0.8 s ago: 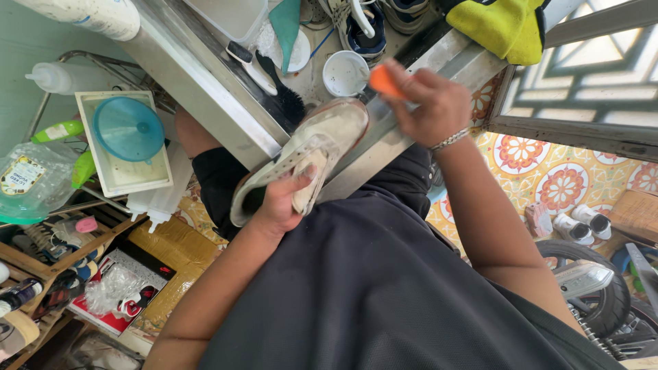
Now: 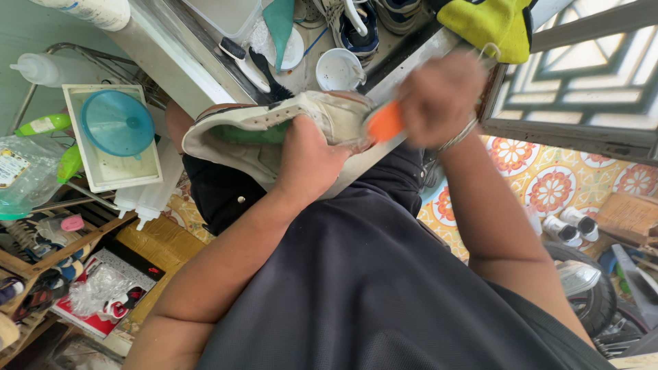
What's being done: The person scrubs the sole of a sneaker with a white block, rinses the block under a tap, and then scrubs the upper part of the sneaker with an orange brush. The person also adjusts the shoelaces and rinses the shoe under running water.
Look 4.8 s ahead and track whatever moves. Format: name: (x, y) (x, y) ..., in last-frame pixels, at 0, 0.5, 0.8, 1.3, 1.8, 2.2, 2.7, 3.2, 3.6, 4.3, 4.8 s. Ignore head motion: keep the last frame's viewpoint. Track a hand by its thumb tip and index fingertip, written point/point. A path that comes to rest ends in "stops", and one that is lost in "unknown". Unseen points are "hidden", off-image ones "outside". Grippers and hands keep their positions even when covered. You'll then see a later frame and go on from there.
cream sneaker with black swoosh: (278, 136) (277, 137) (267, 136) (270, 144) (281, 155) (264, 142) (256, 119) (262, 118) (315, 132) (320, 137) (320, 136)
orange scrub brush: (392, 119) (402, 107) (389, 115) (391, 111) (369, 128) (363, 66) (355, 58) (347, 51) (364, 82) (372, 96) (355, 141)
left hand: (364, 142)/(338, 133) (353, 153)/(329, 134) (348, 158)/(325, 145) (342, 153)/(321, 139) (333, 135)/(339, 118) (294, 120)/(295, 105) (256, 108)/(268, 91) (253, 96)/(275, 88) (309, 85)/(341, 88) (323, 81)/(350, 87) (326, 84)/(352, 91)
right hand: (404, 89)/(422, 95) (403, 98)/(413, 99) (395, 95)/(410, 100) (392, 97)/(405, 105) (374, 111)/(388, 115) (364, 47)/(378, 57) (329, 81)/(326, 68) (362, 73)/(346, 23) (365, 102)/(362, 63) (371, 116)/(360, 84) (362, 150)/(351, 124)

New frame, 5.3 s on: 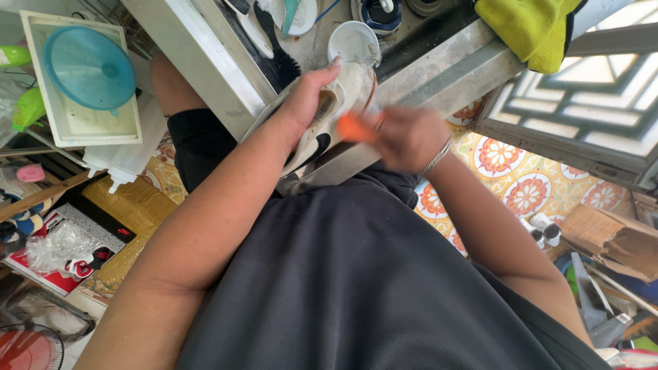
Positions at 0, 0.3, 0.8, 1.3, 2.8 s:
cream sneaker with black swoosh: (323, 117) (320, 118) (322, 118) (323, 105) (322, 95)
orange scrub brush: (360, 127) (366, 103) (364, 103) (331, 139) (337, 109)
left hand: (336, 63)/(361, 73) (317, 49)/(357, 68) (278, 52)/(361, 68) (253, 56)/(349, 61) (250, 62)/(342, 61)
right hand: (369, 136)/(358, 107) (370, 121)/(364, 83) (359, 119)/(361, 82) (344, 142)/(340, 110) (356, 108)/(353, 72)

